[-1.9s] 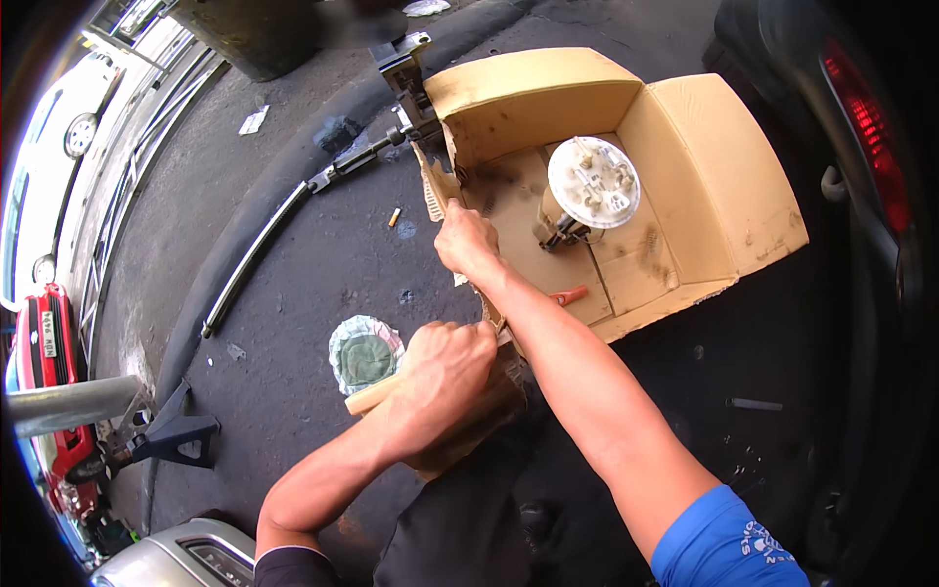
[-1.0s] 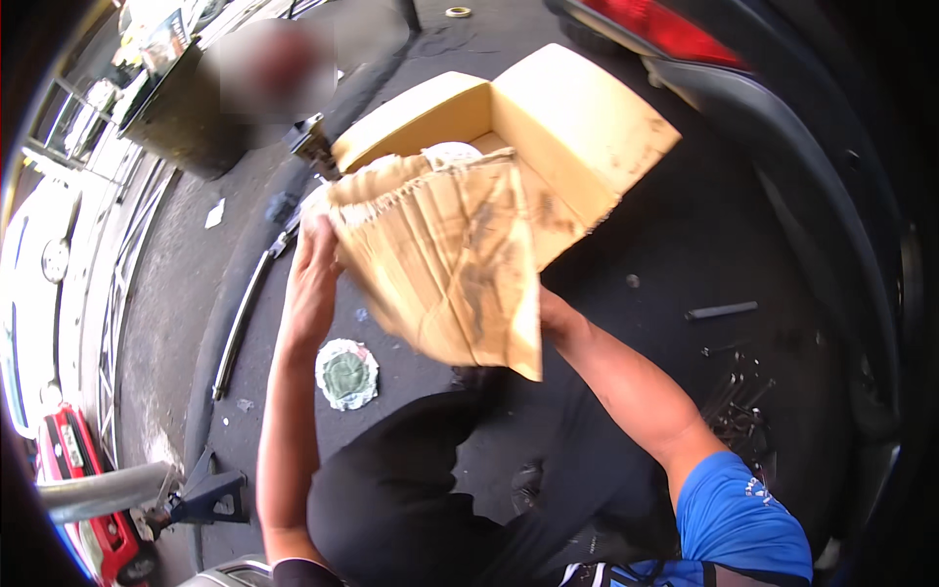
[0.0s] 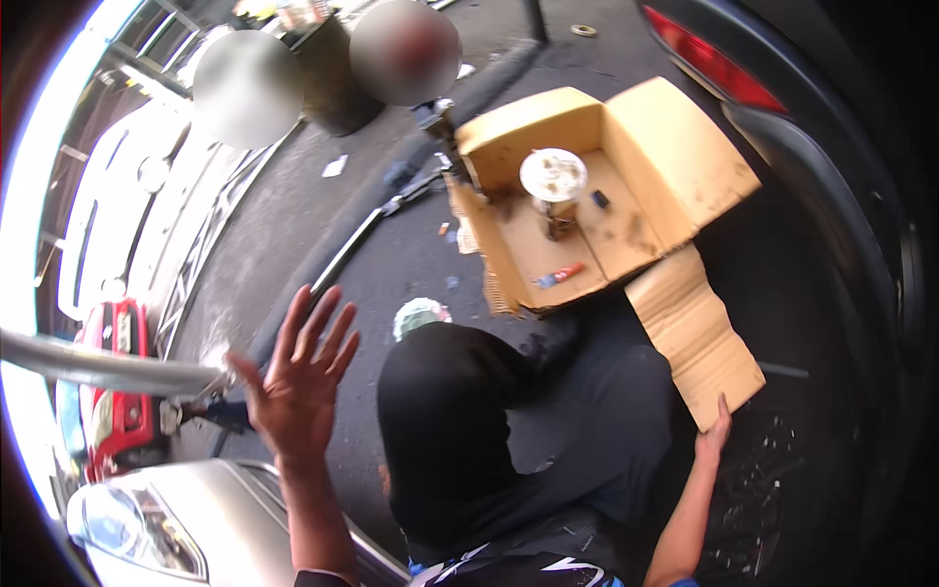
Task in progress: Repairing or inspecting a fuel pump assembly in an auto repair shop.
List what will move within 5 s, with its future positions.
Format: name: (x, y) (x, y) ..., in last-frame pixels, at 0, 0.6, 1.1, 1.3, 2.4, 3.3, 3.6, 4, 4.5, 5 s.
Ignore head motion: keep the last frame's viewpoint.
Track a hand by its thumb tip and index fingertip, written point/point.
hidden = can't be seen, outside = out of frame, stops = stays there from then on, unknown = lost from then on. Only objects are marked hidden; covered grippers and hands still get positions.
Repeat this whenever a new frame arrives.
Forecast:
torn cardboard flap: (694, 335) (676, 362) (675, 365) (670, 359) (567, 378) (556, 367) stops
fuel pump assembly with white cap: (555, 198) (555, 198) (555, 198) (555, 198) (555, 198) (555, 198) (555, 198) (555, 198) (546, 191) (514, 191)
left hand: (225, 355)/(307, 291) outside (404, 572)/(440, 545) (456, 560)/(445, 521) (389, 376)/(373, 345) (446, 360)/(433, 331) (457, 345)/(443, 316) (545, 214)/(565, 156) (535, 199)/(549, 151) (490, 188)/(485, 150)
right hand: (724, 392)/(716, 386) (694, 415)/(691, 411) (691, 422)/(688, 418) (686, 419)/(683, 414) (651, 403)/(639, 407) (674, 346)/(668, 349) (619, 326)/(617, 328) (612, 319)/(612, 324) (580, 301)/(577, 305) (556, 294)/(551, 298)

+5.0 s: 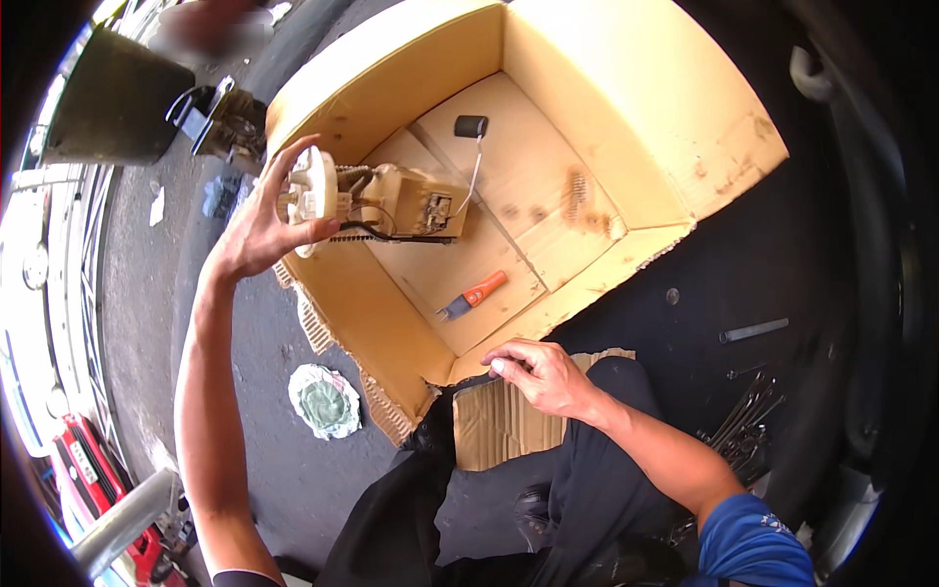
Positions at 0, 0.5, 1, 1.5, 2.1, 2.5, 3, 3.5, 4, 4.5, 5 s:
fuel pump assembly with white cap: (384, 203) (391, 202) (381, 226) (374, 228) (384, 238) (380, 240) (389, 202) (399, 198) (393, 203) (376, 209) (380, 212)
left hand: (335, 229)/(314, 141) (353, 234)/(326, 143) (340, 269)/(304, 179) (350, 279)/(310, 182) (352, 302)/(311, 204) (352, 301)/(311, 204) (372, 238)/(326, 154) (386, 235)/(339, 142) (376, 241)/(334, 148) (358, 243)/(327, 151) (354, 244)/(328, 148)
right hand: (495, 362)/(488, 360) (474, 358)/(469, 355) (445, 292)/(440, 287) (365, 248)/(360, 242) (366, 273)/(361, 265) (370, 270)/(365, 267) (392, 211)/(391, 220) (399, 206)/(398, 214) (394, 210)/(389, 217) (386, 207)/(385, 188) (376, 218)/(373, 213)

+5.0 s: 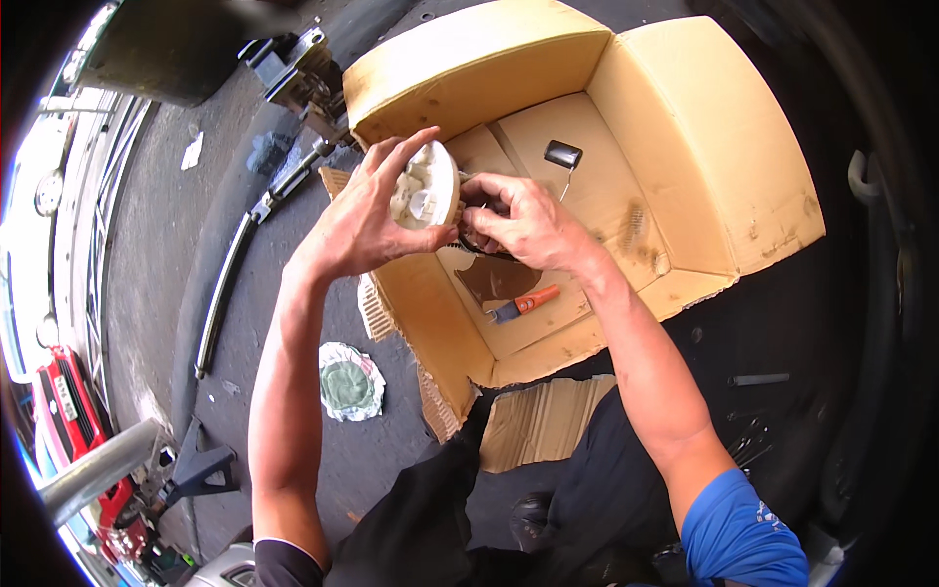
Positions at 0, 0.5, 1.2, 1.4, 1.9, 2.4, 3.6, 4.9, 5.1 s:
fuel pump assembly with white cap: (462, 205) (473, 199) (475, 198) (479, 196) (469, 180) (474, 198) (464, 201) (466, 211) (467, 208)
left hand: (444, 235)/(431, 130) (447, 217)/(460, 115) (445, 211)/(477, 112) (451, 208)/(485, 113) (450, 203)/(463, 104) (445, 219)/(433, 118) (434, 221)/(405, 131) (444, 210)/(397, 143) (446, 202)/(395, 139)
right hand: (469, 213)/(460, 206) (473, 203)/(476, 189) (481, 199)/(477, 198) (487, 197)/(483, 191) (515, 228)/(505, 219) (509, 319)/(506, 295) (507, 247)/(508, 241) stops

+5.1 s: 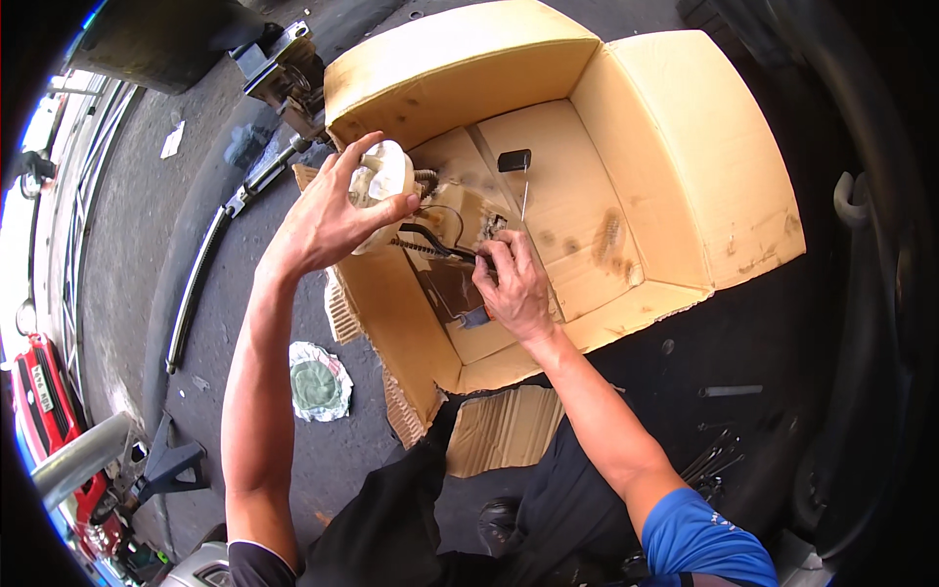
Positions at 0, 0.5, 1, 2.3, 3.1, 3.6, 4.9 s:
left hand: (418, 205)/(372, 137) (394, 211)/(356, 155) (408, 209)/(353, 144) (412, 252)/(417, 246) (410, 249)/(417, 242) (411, 244)/(415, 240) (416, 249)/(422, 245)
right hand: (483, 258)/(486, 247) (473, 263)/(476, 252) (471, 262)/(475, 251) (463, 264)/(469, 251) (465, 262)/(470, 249) (451, 264)/(459, 250) (453, 259)/(464, 247)

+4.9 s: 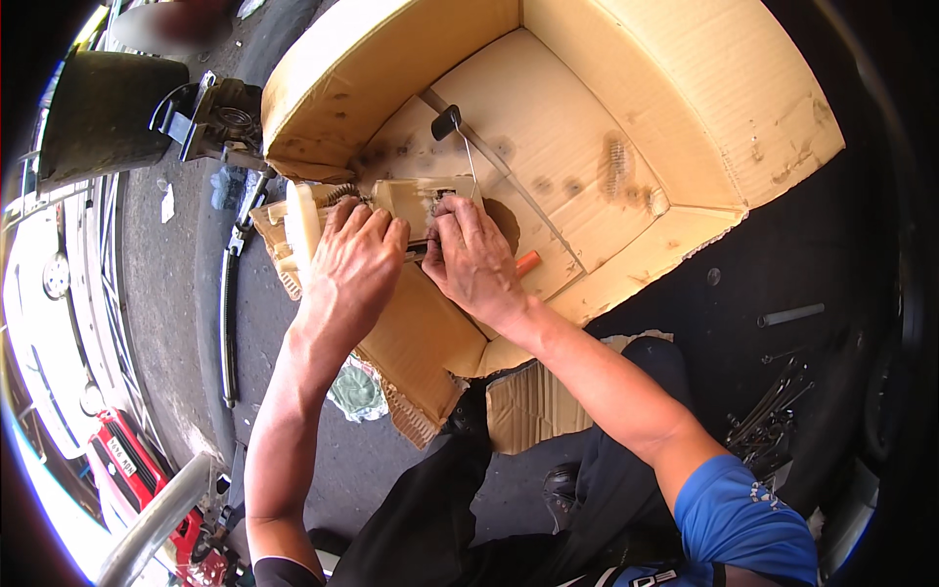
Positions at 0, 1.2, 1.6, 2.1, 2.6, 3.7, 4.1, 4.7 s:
fuel pump assembly with white cap: (399, 211) (392, 215) (395, 210) (392, 211) (380, 214) (368, 208) (413, 185) (436, 188)
left hand: (386, 246)/(392, 240) (380, 258)/(390, 247) (383, 253)/(389, 243) (371, 242)/(376, 227) (364, 277)/(374, 251) (377, 242)/(373, 238) (419, 191)/(415, 190) (406, 200)/(406, 194)
right hand: (434, 241)/(440, 227) (435, 245)/(438, 232) (440, 252)/(446, 245) (442, 247)/(442, 239) (443, 256)/(441, 245) (425, 229)/(431, 217) (473, 193)/(483, 187) (463, 228)/(469, 217)

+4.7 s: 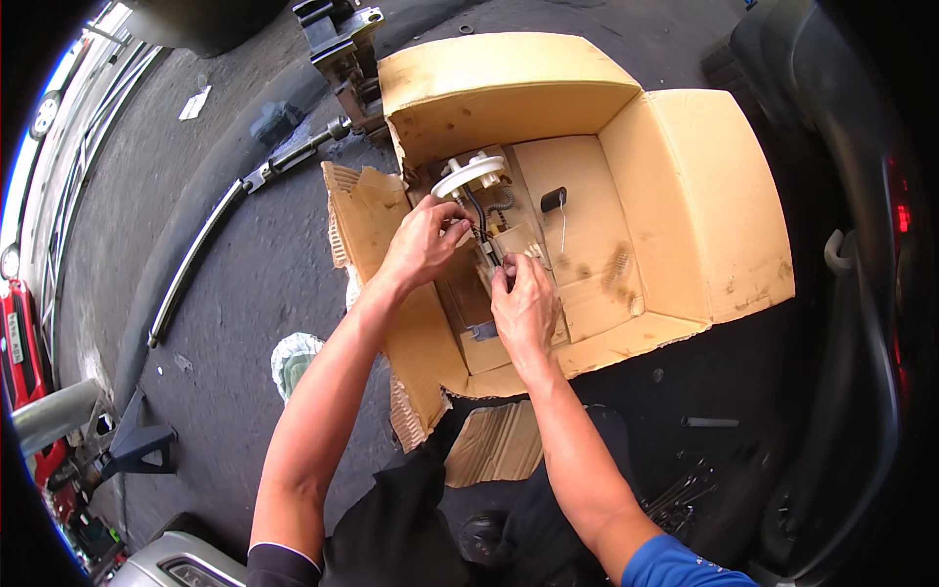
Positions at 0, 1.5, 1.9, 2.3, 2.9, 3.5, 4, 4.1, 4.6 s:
fuel pump assembly with white cap: (496, 227) (495, 228) (496, 228) (494, 229) (496, 244) (486, 243) stops
thin bent metal pick: hidden hidden hidden hidden hidden (496, 340) (525, 333) (537, 324) (555, 291)
left hand: (466, 225)/(463, 220) (479, 240)/(481, 229) (478, 228)/(479, 215) (473, 237)/(477, 230) (482, 236)/(485, 226) (480, 271)/(486, 256) (487, 330)/(492, 311) (486, 330)/(493, 317) (365, 284)/(365, 269)
right hand: (502, 269)/(509, 262) (495, 269)/(506, 260) (499, 265)/(509, 260) (493, 267)/(503, 264) (492, 353)/(488, 344) (520, 349)/(518, 347) (557, 335)/(548, 335) (564, 329)/(555, 329) (562, 283)/(537, 279)

